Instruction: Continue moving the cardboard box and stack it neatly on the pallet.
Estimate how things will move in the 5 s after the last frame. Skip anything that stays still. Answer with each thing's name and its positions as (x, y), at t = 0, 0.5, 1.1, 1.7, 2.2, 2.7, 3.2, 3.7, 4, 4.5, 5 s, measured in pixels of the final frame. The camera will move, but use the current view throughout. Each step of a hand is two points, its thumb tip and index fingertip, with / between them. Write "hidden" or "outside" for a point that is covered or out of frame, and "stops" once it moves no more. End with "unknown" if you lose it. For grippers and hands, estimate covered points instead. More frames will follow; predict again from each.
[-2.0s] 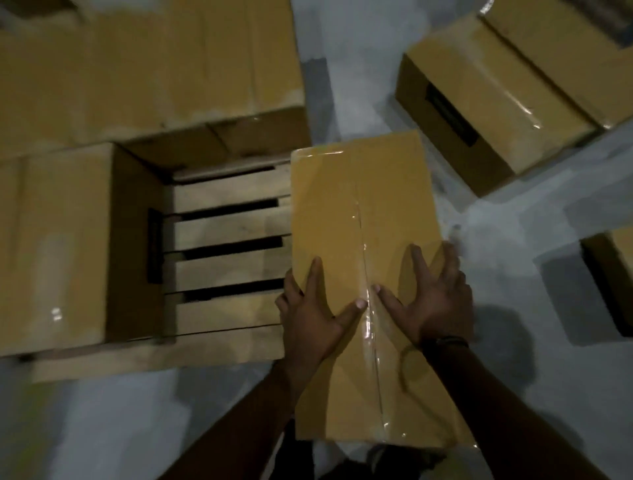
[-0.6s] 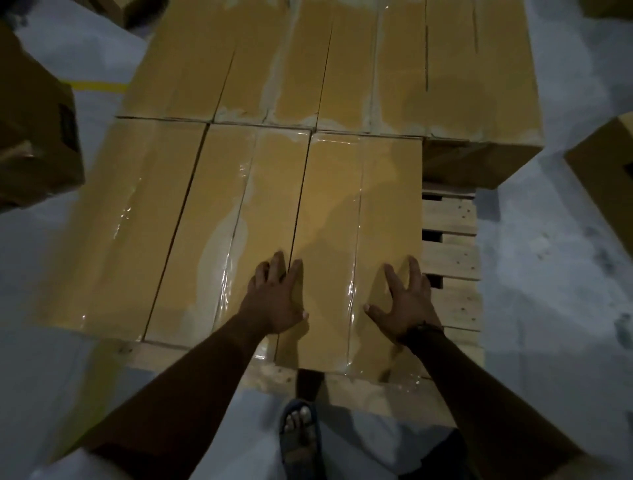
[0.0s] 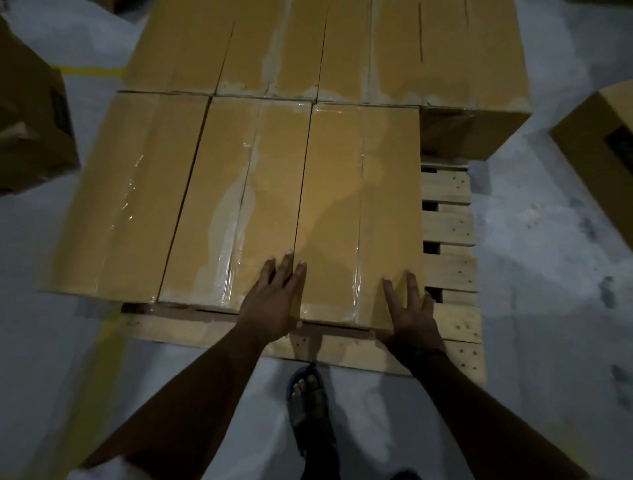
left hand: (305, 324)/(300, 258) (319, 319)/(300, 257) (329, 254)/(305, 212) (326, 234)/(303, 198) (326, 233)/(302, 197) (338, 210)/(316, 169) (570, 280)/(456, 144) unknown
right hand: (370, 334)/(389, 278) (365, 321)/(388, 276) (346, 253)/(358, 223) (343, 178)/(357, 155) (337, 212)/(355, 189) (352, 215)/(365, 190) outside unknown

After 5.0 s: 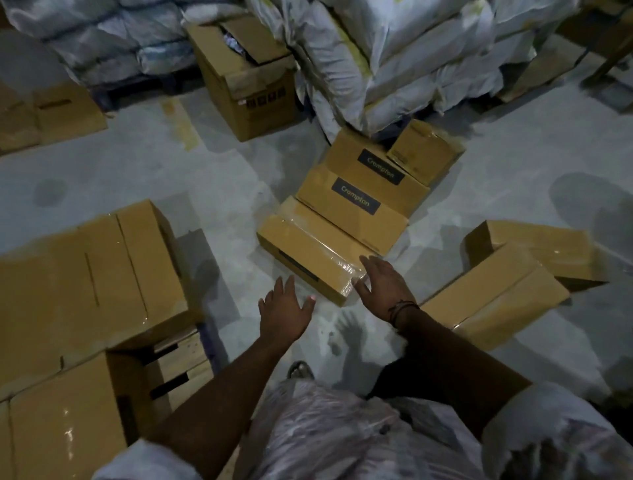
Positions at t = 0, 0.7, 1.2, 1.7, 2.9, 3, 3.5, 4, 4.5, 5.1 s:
taped cardboard box with pale patch: (315, 247) (315, 247) (315, 244) (311, 245) (273, 336) (272, 351) (232, 416) (179, 443) (185, 412) (178, 411)
left hand: (314, 294)/(291, 277) (327, 248)/(313, 258) (333, 249)/(310, 254) (321, 252)/(301, 254) (271, 339)/(240, 337) (269, 359)/(238, 355) (219, 431)/(188, 425) (153, 470)/(131, 456) (157, 449)/(128, 435) outside
right hand: (353, 276)/(363, 259) (331, 234)/(334, 226) (325, 241)/(328, 226) (319, 246)/(316, 226) (268, 336)/(275, 308) (266, 353)/(274, 324) (221, 423)/(232, 392) (167, 451)/(185, 420) (173, 427)/(187, 398) outside/(211, 438)

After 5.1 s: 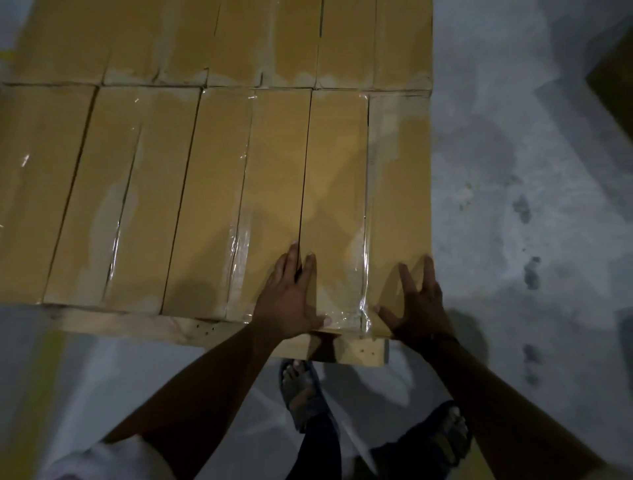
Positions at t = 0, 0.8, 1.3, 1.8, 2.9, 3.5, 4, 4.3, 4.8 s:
left hand: (333, 320)/(309, 252) (312, 329)/(309, 260) (307, 327)/(311, 258) (317, 303)/(305, 230) (329, 211)/(315, 180) (335, 220)/(315, 193) (285, 261)/(262, 189) (363, 399)/(285, 214) unknown
right hand: (377, 311)/(403, 264) (383, 343)/(405, 286) (343, 320)/(360, 277) (333, 299)/(360, 263) (350, 157)/(369, 132) (340, 322)/(362, 292) (464, 269)/(525, 173) unknown

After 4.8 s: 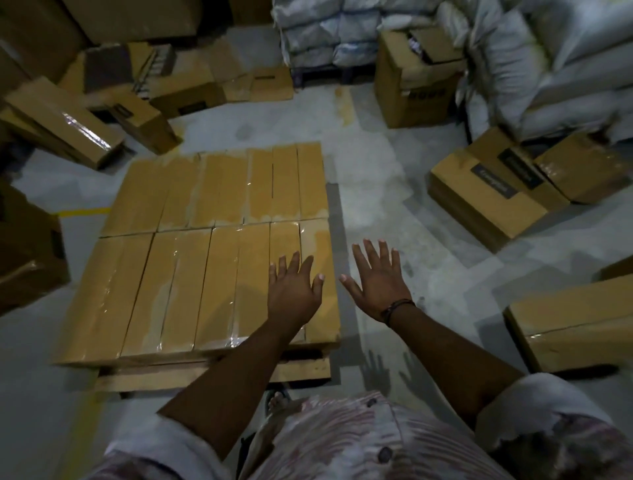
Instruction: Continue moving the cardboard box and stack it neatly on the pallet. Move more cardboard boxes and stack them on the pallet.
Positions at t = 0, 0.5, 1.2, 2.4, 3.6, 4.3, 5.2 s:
left hand: (320, 274)/(309, 257) (381, 252)/(364, 236) (366, 167)/(354, 167) (299, 60)/(289, 71) (198, 19)/(193, 31) (139, 25)/(136, 38) (120, 95)/(113, 101)
right hand: (344, 274)/(357, 243) (409, 255)/(420, 225) (386, 167)/(393, 148) (318, 34)/(304, 42) (201, 11)/(195, 11) (145, 22)/(144, 25) (134, 94)/(137, 97)

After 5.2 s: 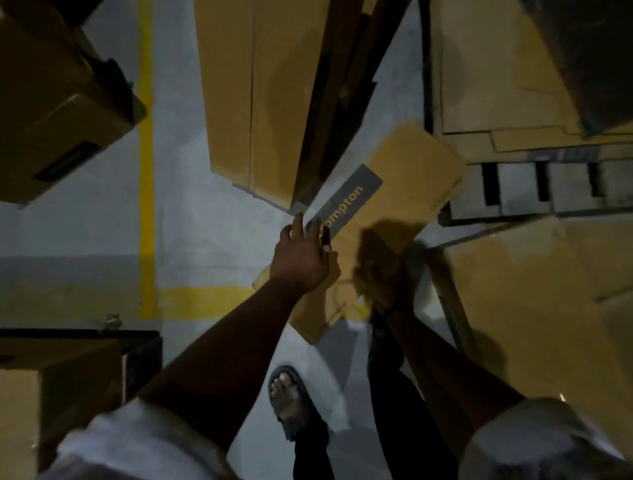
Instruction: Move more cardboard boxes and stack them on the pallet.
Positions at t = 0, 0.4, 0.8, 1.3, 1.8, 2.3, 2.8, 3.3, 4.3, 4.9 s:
taped Crompton cardboard box: (361, 226) (351, 244) (327, 304) (318, 315) outside outside outside outside outside outside
left hand: (325, 245)/(313, 217) (328, 266)/(299, 246) (293, 318)/(276, 305) (262, 336)/(236, 312) outside unknown
right hand: (370, 266)/(385, 259) (353, 265)/(380, 256) (319, 302)/(359, 293) (306, 343)/(322, 313) outside unknown

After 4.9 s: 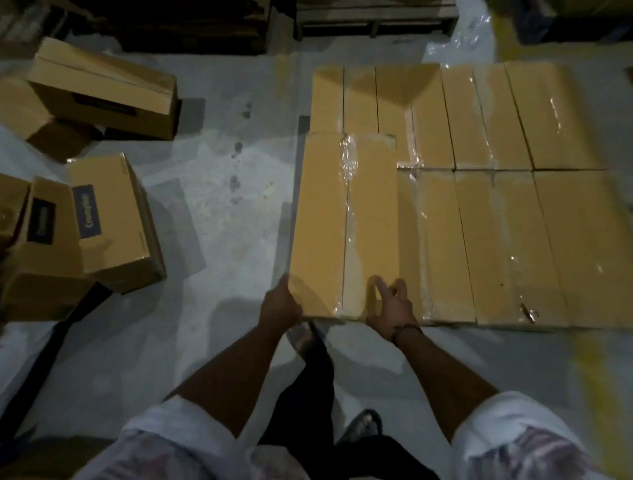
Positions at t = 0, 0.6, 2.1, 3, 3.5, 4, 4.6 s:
left hand: (299, 309)/(292, 278) (301, 302)/(285, 263) (305, 308)/(299, 265) (353, 278)/(355, 238) outside outside outside
right hand: (366, 320)/(377, 278) (377, 310)/(388, 280) (366, 307)/(372, 282) (405, 291)/(429, 261) outside outside outside

